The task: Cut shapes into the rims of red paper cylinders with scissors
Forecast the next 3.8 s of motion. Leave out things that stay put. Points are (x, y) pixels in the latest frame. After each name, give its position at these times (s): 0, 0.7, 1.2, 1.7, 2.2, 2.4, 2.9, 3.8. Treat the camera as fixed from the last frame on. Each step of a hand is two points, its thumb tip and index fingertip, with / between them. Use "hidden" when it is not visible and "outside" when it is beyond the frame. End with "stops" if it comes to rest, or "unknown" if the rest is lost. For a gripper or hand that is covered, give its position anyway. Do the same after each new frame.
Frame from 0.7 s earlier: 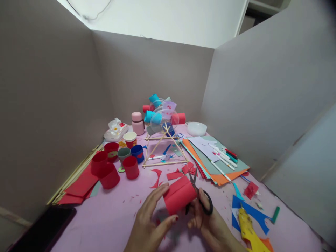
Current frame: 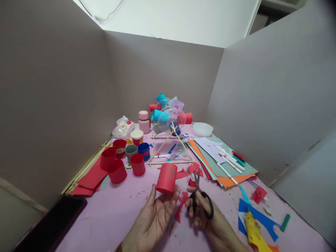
plain red paper cylinder: (167, 178) (164, 178) (159, 177) (144, 179) (132, 180) stops
black-handled scissors: (199, 194) (194, 200) (204, 195) (202, 194) (198, 198) (199, 197) (208, 194) (218, 184)
red paper scraps: (181, 204) (181, 204) (181, 204) (181, 204) (181, 204) (181, 204) (182, 208) (195, 173)
left hand: (158, 187)/(174, 186) (157, 188)/(174, 188) (165, 193)/(159, 181) (148, 185)/(145, 175) (134, 188)/(129, 180) (131, 194)/(125, 183) (163, 206)/(151, 191) (189, 181)/(186, 169)
right hand: (196, 190)/(188, 191) (187, 199)/(183, 197) (196, 190)/(194, 187) (196, 190)/(193, 188) (188, 197)/(187, 191) (191, 195)/(189, 190) (199, 190)/(196, 184) (212, 179)/(209, 177)

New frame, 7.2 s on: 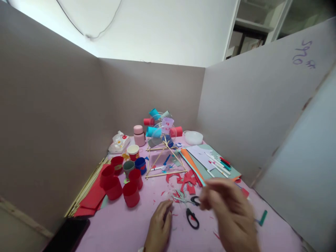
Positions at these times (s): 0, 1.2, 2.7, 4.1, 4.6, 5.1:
black-handled scissors: (188, 206) (188, 206) hidden (193, 201) (190, 200) (200, 183)
left hand: (173, 211)/(174, 202) (139, 193)/(118, 188) (141, 191)/(120, 186) (140, 198)/(123, 189) stops
right hand: (196, 195)/(192, 192) (204, 208)/(196, 197) (156, 168)/(156, 164) (200, 205)/(198, 196) (199, 206)/(194, 198) (206, 189)/(204, 184)

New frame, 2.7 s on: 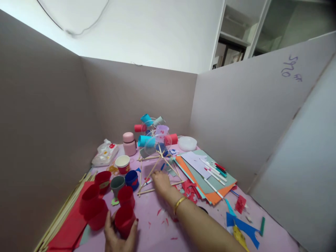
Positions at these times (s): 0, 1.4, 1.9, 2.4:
plain red paper cylinder: (125, 220) (122, 233) (119, 232) (123, 227)
black-handled scissors: hidden (194, 218) (191, 219) (201, 197)
left hand: (134, 215)/(107, 211) (133, 225)/(111, 215) (132, 223)/(108, 215) (134, 222)/(110, 214)
right hand: (150, 182)/(151, 177) (201, 221)/(198, 210) (200, 223)/(194, 214) (207, 203)/(204, 197)

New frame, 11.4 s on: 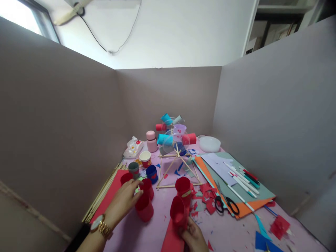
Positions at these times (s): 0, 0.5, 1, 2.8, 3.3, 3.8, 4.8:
plain red paper cylinder: (144, 208) (145, 208) hidden (137, 192) stops
black-handled scissors: (223, 200) (223, 200) (223, 200) (223, 200) (223, 200) (219, 193) (201, 231)
red paper cylinder with green decoration: (184, 190) (182, 192) (182, 190) (183, 203) (184, 198) (178, 193) hidden
red paper cylinder with green decoration: (178, 212) (178, 214) (178, 212) (171, 236) (169, 230) (171, 228) hidden
red paper strip: (173, 238) (172, 244) (174, 244) (186, 239) (184, 228) (182, 220) hidden
left hand: (144, 190)/(145, 185) (145, 197)/(145, 192) unknown
right hand: (180, 228)/(175, 215) (179, 230)/(176, 217) (178, 229)/(175, 216) (191, 217)/(189, 227) (195, 213)/(193, 225) (223, 199)/(222, 195) (198, 237)/(202, 226)

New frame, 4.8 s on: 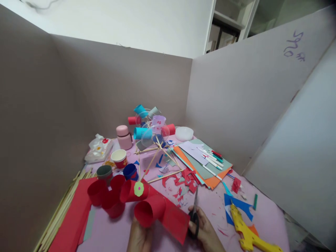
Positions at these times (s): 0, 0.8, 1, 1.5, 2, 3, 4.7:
black-handled scissors: (194, 215) (196, 206) (199, 202) (204, 188) (175, 215) (178, 213) (188, 204)
red paper cylinder with green decoration: hidden (140, 210) (150, 209) (152, 208) (140, 201) (150, 203) hidden
red paper cylinder with green decoration: hidden (174, 209) (181, 202) (178, 183) (167, 176) (177, 182) (171, 190)
red paper strip: hidden (166, 198) (169, 198) (168, 192) (157, 188) (166, 189) (177, 184)
right hand: (189, 221)/(189, 210) (187, 201)/(192, 199) (189, 198)/(194, 197) (198, 186)/(198, 189) (170, 233)/(172, 225) (173, 224)/(169, 222) (174, 209)/(178, 200)

